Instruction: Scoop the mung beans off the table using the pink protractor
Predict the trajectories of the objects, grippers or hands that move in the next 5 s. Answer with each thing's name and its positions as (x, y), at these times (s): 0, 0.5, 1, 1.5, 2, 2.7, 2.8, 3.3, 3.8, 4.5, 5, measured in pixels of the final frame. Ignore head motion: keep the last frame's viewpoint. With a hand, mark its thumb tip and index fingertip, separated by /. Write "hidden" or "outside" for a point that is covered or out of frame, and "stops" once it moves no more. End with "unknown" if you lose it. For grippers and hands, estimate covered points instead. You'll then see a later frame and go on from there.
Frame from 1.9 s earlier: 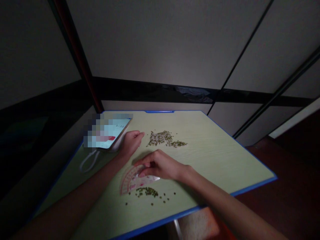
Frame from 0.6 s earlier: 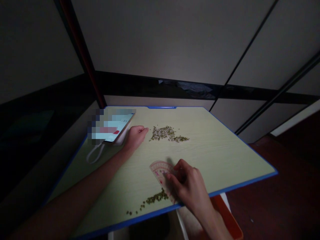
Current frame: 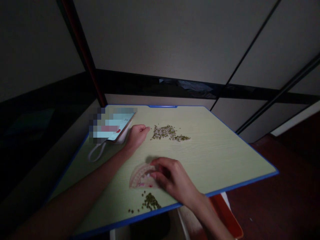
pink protractor: (143, 177) (141, 199) (141, 201) (145, 206) (195, 125) (195, 129) (195, 130) (194, 130) (193, 129) (193, 130) (195, 132)
batch of green mung beans: (150, 201) (149, 212) hidden hidden hidden hidden hidden hidden hidden hidden hidden
right hand: (152, 175)/(150, 174) (145, 193)/(142, 193) (146, 195)/(148, 200) (152, 202)/(146, 193) (198, 123)/(196, 121) (197, 126)/(194, 126) (198, 127)/(194, 127) (197, 128)/(194, 126) (197, 127)/(193, 125) (196, 127)/(192, 126) (198, 130)/(194, 128)

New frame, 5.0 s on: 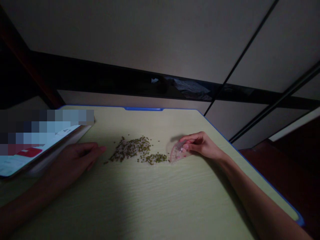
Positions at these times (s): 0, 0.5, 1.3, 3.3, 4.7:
pink protractor: (179, 151) (178, 150) (176, 148) (175, 149) (174, 145)

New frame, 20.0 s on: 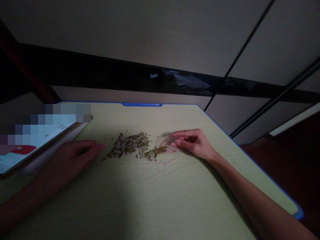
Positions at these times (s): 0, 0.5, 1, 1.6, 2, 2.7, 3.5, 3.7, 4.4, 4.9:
pink protractor: (169, 145) (167, 148) (166, 149) (166, 154) (167, 148) (161, 152) (164, 177) (166, 178) (172, 159) (160, 185)
small bunch of white rice grains: (166, 162) (166, 162) (166, 162) (166, 162) (166, 162) (166, 162) (168, 187) (170, 193) (172, 190) (167, 201)
right hand: (174, 143)/(169, 138) (173, 145)/(168, 141) (172, 147)/(166, 142) (173, 150)/(167, 145) (173, 145)/(167, 141) (167, 149)/(162, 145) (167, 171)/(158, 169) (170, 171)/(162, 165) (177, 159)/(173, 153) (170, 188)/(167, 177)

